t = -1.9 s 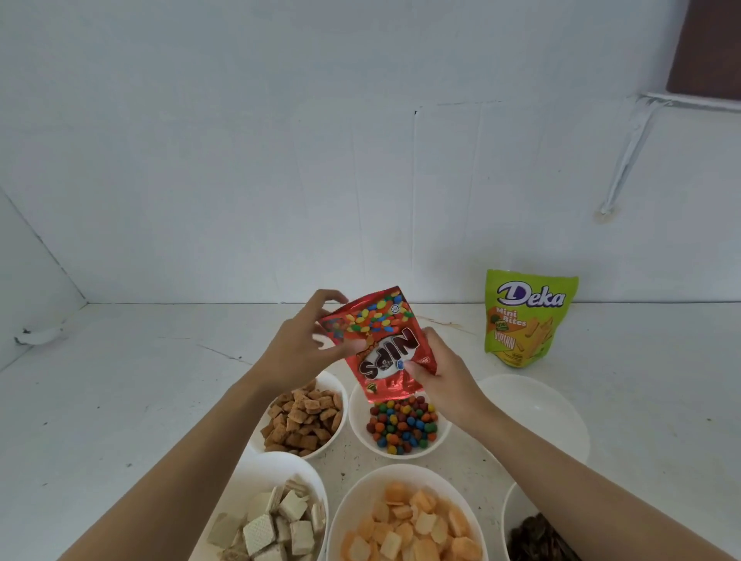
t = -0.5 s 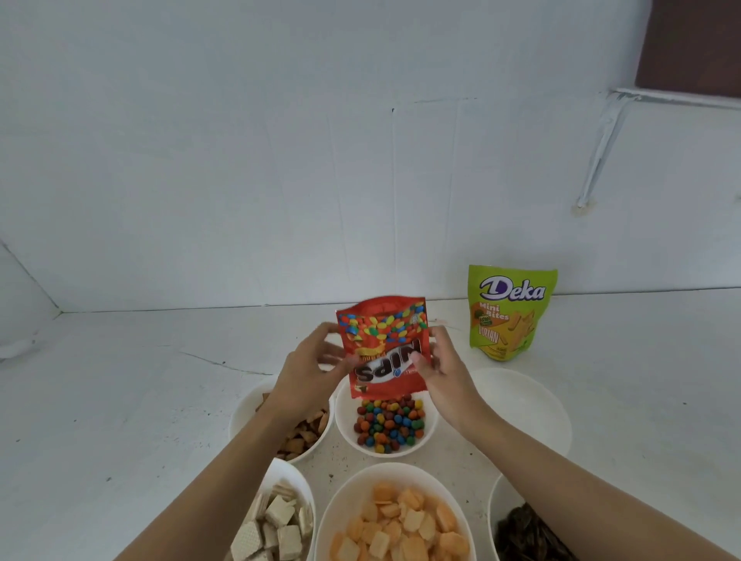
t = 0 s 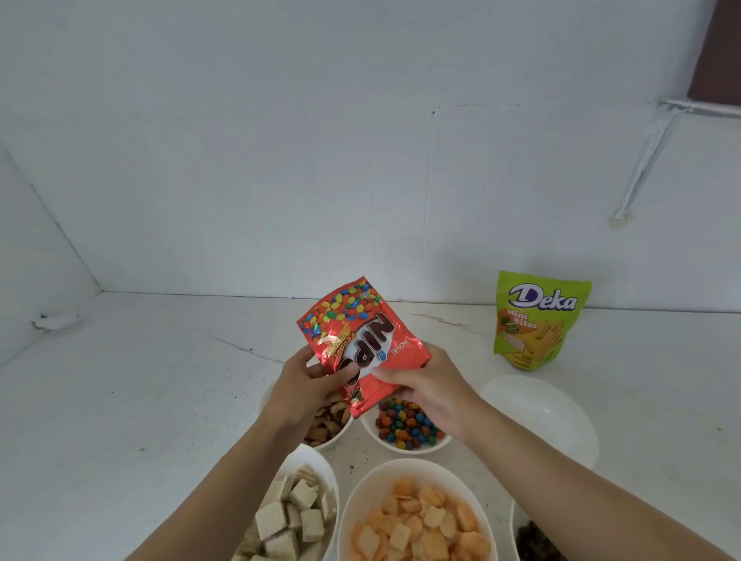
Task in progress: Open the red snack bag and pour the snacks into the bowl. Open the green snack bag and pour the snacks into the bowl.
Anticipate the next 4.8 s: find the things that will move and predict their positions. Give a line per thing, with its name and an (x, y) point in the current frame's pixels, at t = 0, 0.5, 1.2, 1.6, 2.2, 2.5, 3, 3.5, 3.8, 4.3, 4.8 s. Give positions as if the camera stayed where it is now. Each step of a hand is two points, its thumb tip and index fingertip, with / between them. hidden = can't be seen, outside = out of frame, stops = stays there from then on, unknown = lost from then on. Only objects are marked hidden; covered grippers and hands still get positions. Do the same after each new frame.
red Nips snack bag: (362, 344) (218, 373) outside outside outside outside outside hidden hidden hidden hidden
left hand: (359, 366)/(347, 347) (159, 360)/(149, 350) outside outside outside outside outside (328, 405)/(318, 417) (495, 307)/(490, 302) (528, 296)/(528, 278) (509, 296)/(519, 295)
right hand: (371, 372)/(380, 343) (237, 370)/(227, 343) outside outside outside outside outside (363, 387)/(369, 395) (534, 296)/(537, 297) (563, 300)/(553, 287) (564, 307)/(553, 300)

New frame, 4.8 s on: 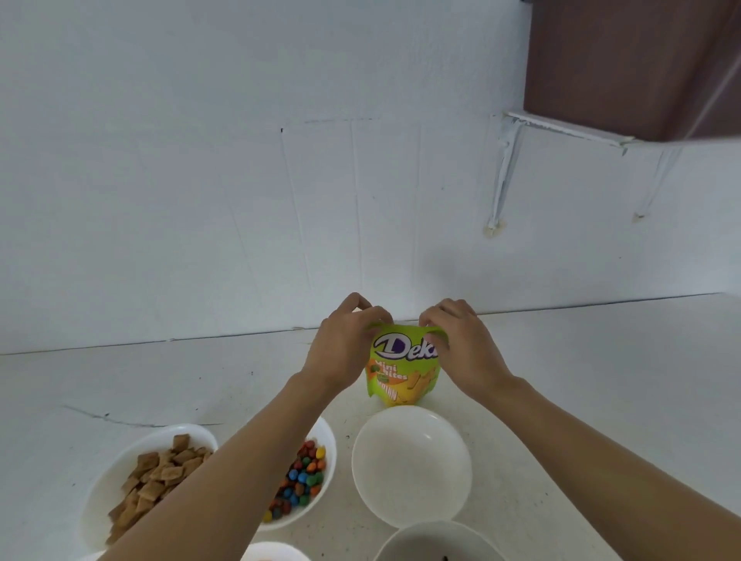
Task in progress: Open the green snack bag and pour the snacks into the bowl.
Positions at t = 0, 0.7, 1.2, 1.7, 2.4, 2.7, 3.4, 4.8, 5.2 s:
green Deka snack bag: (404, 364) (329, 360) (163, 390) outside outside outside outside outside outside
left hand: (377, 328)/(388, 325) (310, 326)/(327, 321) (98, 345)/(119, 331) outside outside outside outside outside outside
right hand: (434, 333)/(422, 327) (376, 323)/(363, 319) (179, 338)/(176, 312) outside outside outside outside outside outside

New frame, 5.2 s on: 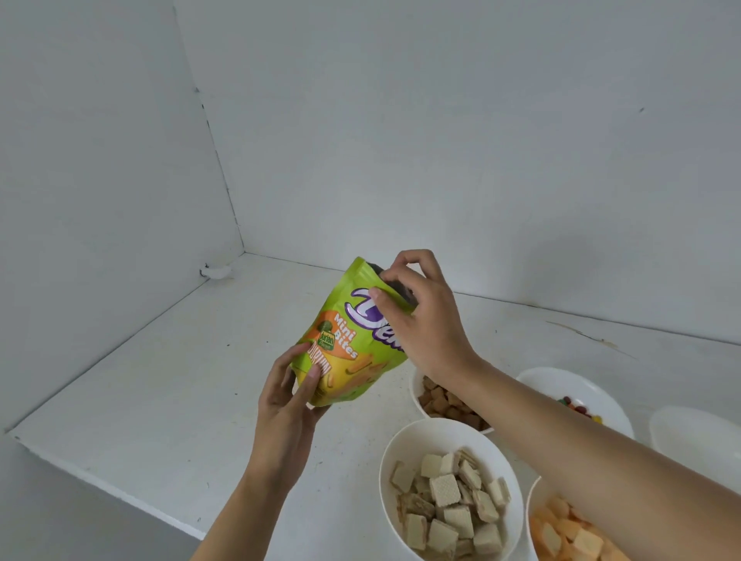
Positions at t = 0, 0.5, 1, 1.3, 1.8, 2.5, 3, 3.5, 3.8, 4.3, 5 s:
green Deka snack bag: (352, 334) (452, 320) (609, 348) (675, 386) (723, 407) outside outside outside outside outside outside
left hand: (316, 370)/(316, 348) (405, 341)/(400, 322) (548, 346)/(541, 325) (625, 369)/(620, 351) (683, 380)/(694, 361) (738, 396)/outside outside outside outside outside outside
right hand: (377, 288)/(380, 288) (480, 281)/(481, 262) (660, 320)/(662, 309) (727, 371)/(738, 362) outside outside outside outside outside outside outside

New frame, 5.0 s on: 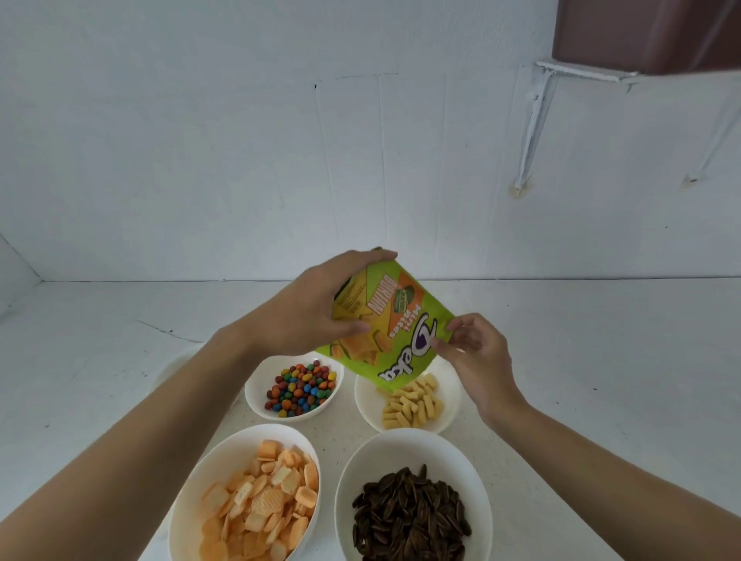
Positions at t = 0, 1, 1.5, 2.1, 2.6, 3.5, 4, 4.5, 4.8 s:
green Deka snack bag: (386, 320) (390, 320) (405, 326) (409, 321) (411, 312) (399, 331) (402, 334) (383, 319) (369, 308)
left hand: (371, 320)/(393, 255) (386, 298)/(400, 282) (388, 319)/(369, 243) (390, 352)/(386, 329) (390, 355)/(382, 321) (371, 303)/(369, 310) (394, 317)/(381, 302) (347, 273)/(352, 243) (299, 289)/(316, 274)
right hand: (430, 342)/(448, 335) (422, 349)/(441, 352) (431, 354)/(435, 352) (420, 356)/(427, 358) (423, 362)/(435, 349) (430, 344)/(438, 341) (418, 314)/(445, 321) (430, 323)/(456, 305) (405, 334)/(417, 313)

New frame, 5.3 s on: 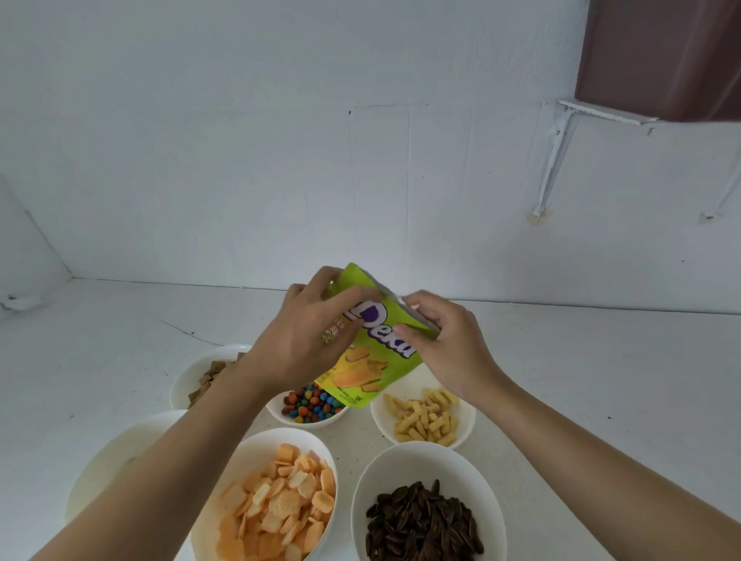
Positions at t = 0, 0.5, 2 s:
green Deka snack bag: (368, 339) (171, 333) outside
left hand: (362, 316)/(378, 291) (122, 335)/(123, 295) outside
right hand: (395, 326)/(397, 315) (216, 312)/(208, 310) outside

